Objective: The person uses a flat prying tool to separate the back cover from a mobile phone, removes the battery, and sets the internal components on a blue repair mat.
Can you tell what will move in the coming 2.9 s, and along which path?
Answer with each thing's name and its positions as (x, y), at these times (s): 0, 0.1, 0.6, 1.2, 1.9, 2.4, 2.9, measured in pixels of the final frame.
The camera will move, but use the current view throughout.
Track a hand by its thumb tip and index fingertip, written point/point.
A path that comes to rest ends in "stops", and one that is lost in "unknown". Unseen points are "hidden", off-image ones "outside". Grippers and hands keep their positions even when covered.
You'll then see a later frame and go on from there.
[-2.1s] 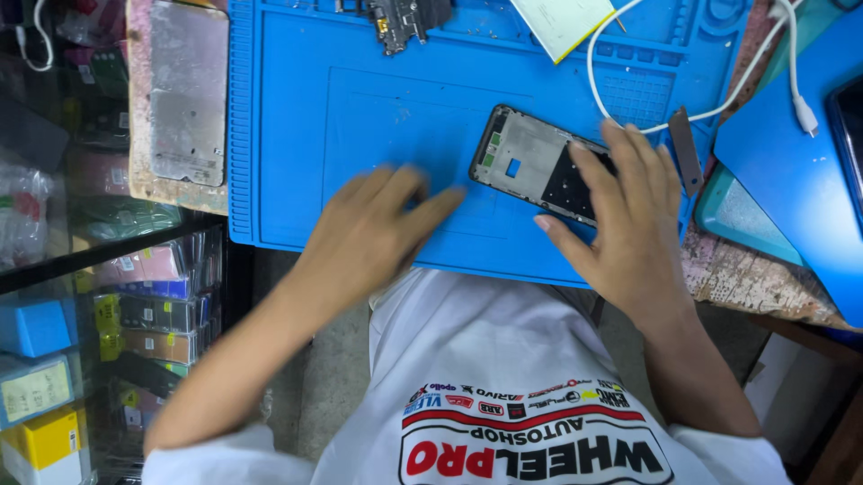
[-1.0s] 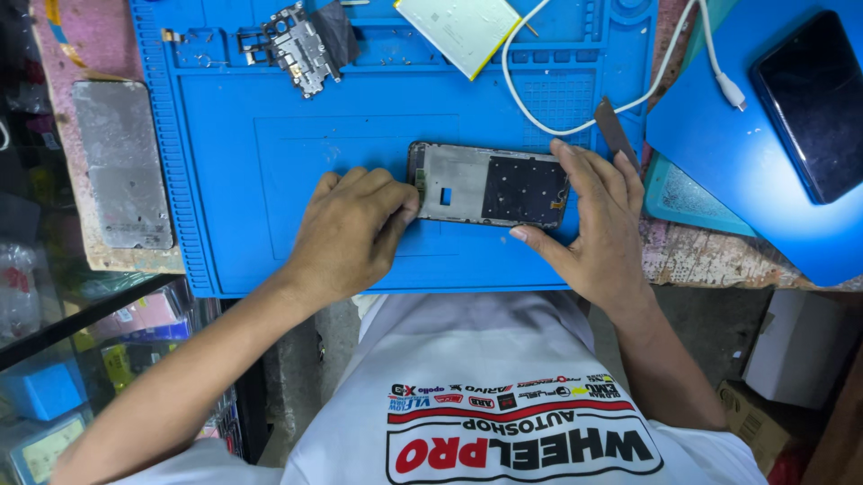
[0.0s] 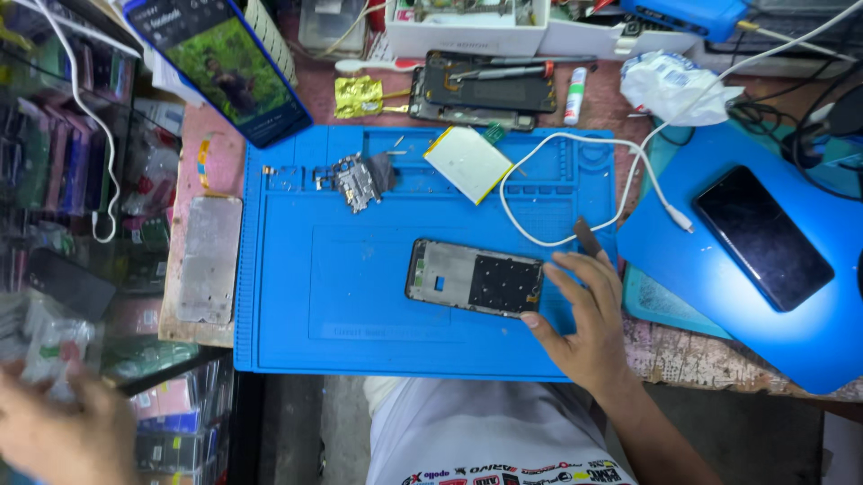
black phone back housing: (485, 89) (485, 89) (485, 89) (479, 75) (451, 77) (450, 66) (449, 77)
left hand: (84, 376)/(3, 349) (146, 296)/(106, 260) (397, 205)/(408, 154) (398, 109)/(382, 83) (375, 51)/(387, 63) (385, 63)/(395, 66) (365, 114)/(299, 63)
right hand: (525, 312)/(551, 269) (534, 310)/(552, 276) (587, 137)/(587, 120) (508, 126)/(508, 101) (631, 78)/(644, 78) (613, 192)/(620, 178) (647, 313)/(657, 310)

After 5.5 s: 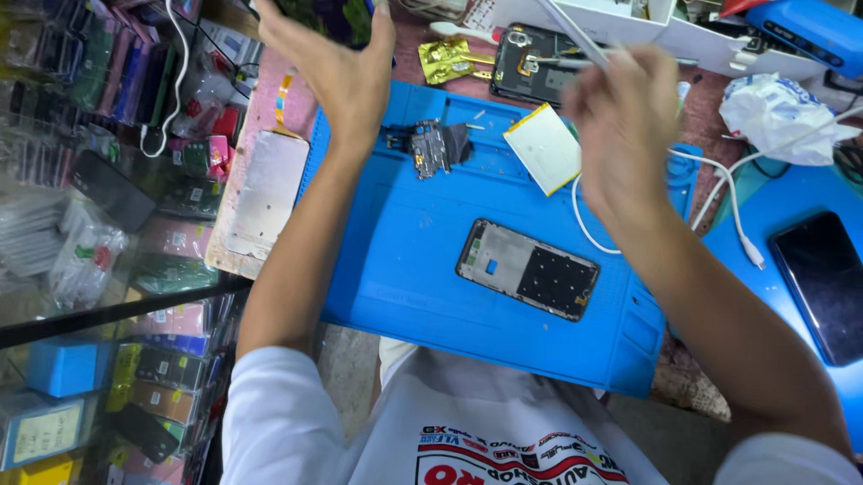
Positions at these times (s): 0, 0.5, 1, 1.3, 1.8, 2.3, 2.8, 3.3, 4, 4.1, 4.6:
grey and black phone midframe: (527, 269) (527, 269) (527, 269) (527, 269) (527, 269) (527, 269) (527, 269) (527, 269) (527, 269) (527, 269) (559, 272)
silver precision craft knife: (577, 35) (733, 316) (718, 321) (668, 262) (695, 192) (632, 271) (617, 219) (614, 231) (612, 255) (625, 255) (619, 247)
flat dark snap-off blade: (656, 272) (656, 272) (656, 272) (654, 245) (660, 199) (651, 211) stops
right hand: (623, 61)/(621, 54) (760, 337)/(738, 318) (715, 331)/(718, 313) (660, 281)/(682, 270) (700, 206)/(707, 186) (642, 278)/(644, 251) (626, 245)/(634, 218) (623, 249)/(628, 229) (625, 271)/(623, 260) (633, 270)/(628, 261) (592, 255)/(596, 238)

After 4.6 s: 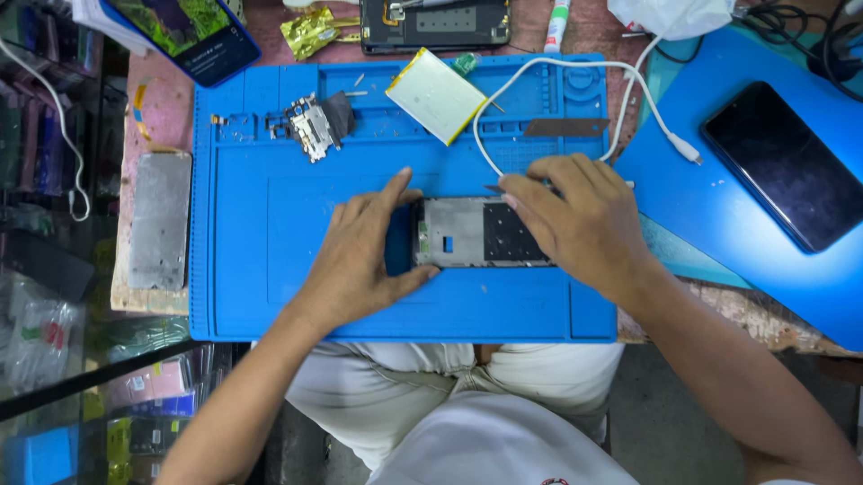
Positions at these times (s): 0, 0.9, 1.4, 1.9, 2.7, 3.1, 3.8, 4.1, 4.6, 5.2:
grey and black phone midframe: (485, 232) (455, 225) (477, 222) (481, 228) (475, 225) (472, 230) (483, 225) stops
silver precision craft knife: (539, 187) (498, 181) (539, 190) (528, 205) (447, 203) (477, 210) (479, 213) (474, 209) (476, 210) (486, 210)
left hand: (428, 278)/(399, 166) (431, 257)/(400, 186) (413, 204)/(404, 193) (386, 191)/(377, 182) (426, 277)/(401, 199) stops
right hand: (512, 204)/(509, 184) (450, 202)/(454, 180) (491, 228)/(485, 188) (490, 233)/(486, 192) (427, 208)/(429, 200) (426, 209)/(424, 200) (426, 232)/(421, 220) (428, 214)/(426, 207) (425, 207)/(423, 201) (429, 222)/(420, 205)

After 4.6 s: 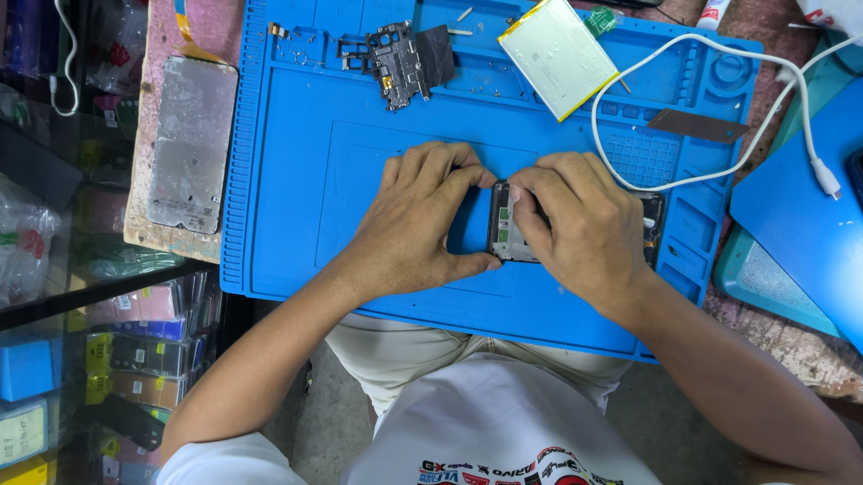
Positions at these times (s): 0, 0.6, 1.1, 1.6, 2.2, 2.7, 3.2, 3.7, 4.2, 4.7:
grey and black phone midframe: (566, 224) (572, 221) (567, 219) (554, 211) (574, 221) (579, 222) (573, 223) stops
silver precision craft knife: (580, 206) (588, 207) (584, 206) (639, 197) (610, 169) (612, 170) (607, 170) (601, 187) (592, 207) (584, 202)
left hand: (488, 273)/(488, 179) (492, 270)/(490, 176) (491, 274)/(488, 169) (472, 232)/(465, 224) (503, 270)/(490, 176) (498, 270)/(490, 177) (496, 268)/(487, 178) (493, 263)/(483, 178) stops
right hand: (516, 192)/(517, 185) (515, 209)/(512, 189) (521, 216)/(524, 201) (535, 232)/(537, 221) (514, 183)/(531, 187) (511, 188)/(531, 195) (507, 188)/(529, 197) (503, 206)/(524, 216) (500, 230)/(517, 234) (499, 240)/(520, 242)

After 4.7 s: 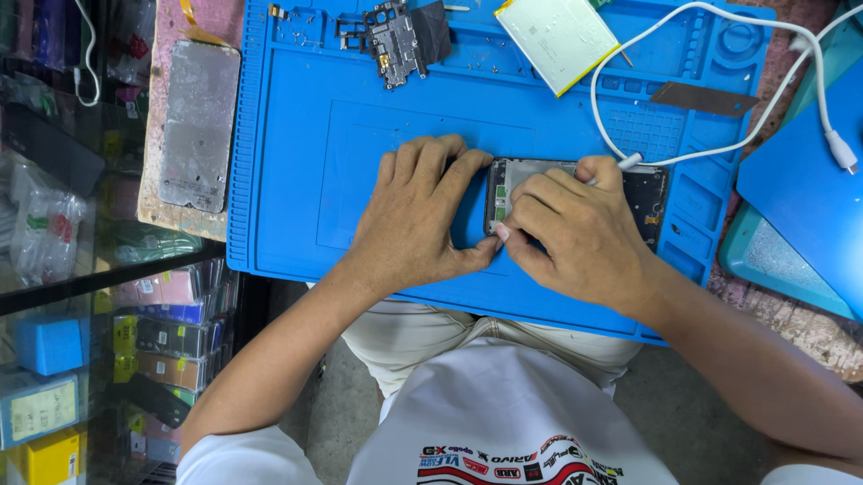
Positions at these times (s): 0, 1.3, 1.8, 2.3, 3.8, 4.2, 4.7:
silver precision craft knife: (588, 183) (603, 152) (603, 152) (601, 162) (706, 159) (754, 162) (752, 171)
left hand: (492, 246)/(481, 156) (491, 247)/(480, 155) (493, 249)/(481, 158) (493, 246)/(479, 158) (491, 242)/(481, 154) (493, 227)/(493, 152) (493, 231)/(495, 160)
right hand: (500, 225)/(521, 226) (508, 162)/(527, 167) (506, 161)/(526, 169) (503, 179)/(521, 184) (531, 242)/(550, 164) (581, 256)/(600, 154) (581, 256)/(604, 156)

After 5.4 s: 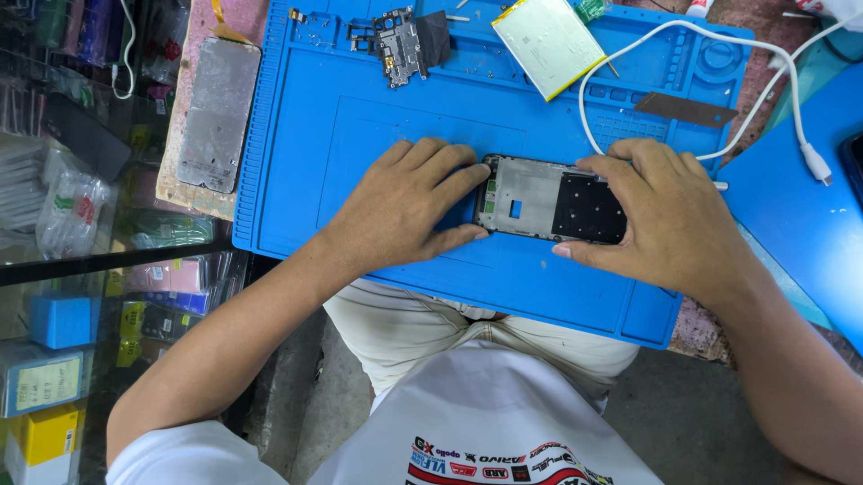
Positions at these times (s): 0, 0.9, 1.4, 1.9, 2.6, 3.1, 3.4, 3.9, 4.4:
grey and black phone midframe: (558, 201) (527, 216) (532, 217) (528, 214) (520, 217) (520, 218) (516, 220) (531, 219) (528, 220)
silver precision craft knife: (717, 186) (579, 231) (708, 162) (647, 187) (572, 216) (571, 222) (567, 221) (633, 127) (633, 138)
white USB cable: (701, 158) (701, 158) (623, 137) outside (749, 72) stops
left hand: (480, 236)/(482, 171) (500, 144)/(498, 135) (511, 140)/(506, 131) (518, 140)/(507, 128) (529, 152)/(522, 138) (499, 132)/(490, 122) (478, 174)/(446, 145) (529, 313)/(495, 204) (529, 311)/(492, 207)
right hand: (563, 260)/(588, 168) (530, 285)/(555, 208) (640, 159)/(647, 151) (712, 5)/(724, 1) (543, 214)/(546, 169) (540, 218)/(543, 170) (538, 226)/(543, 174) (518, 148)/(525, 140) (514, 150)/(525, 147)

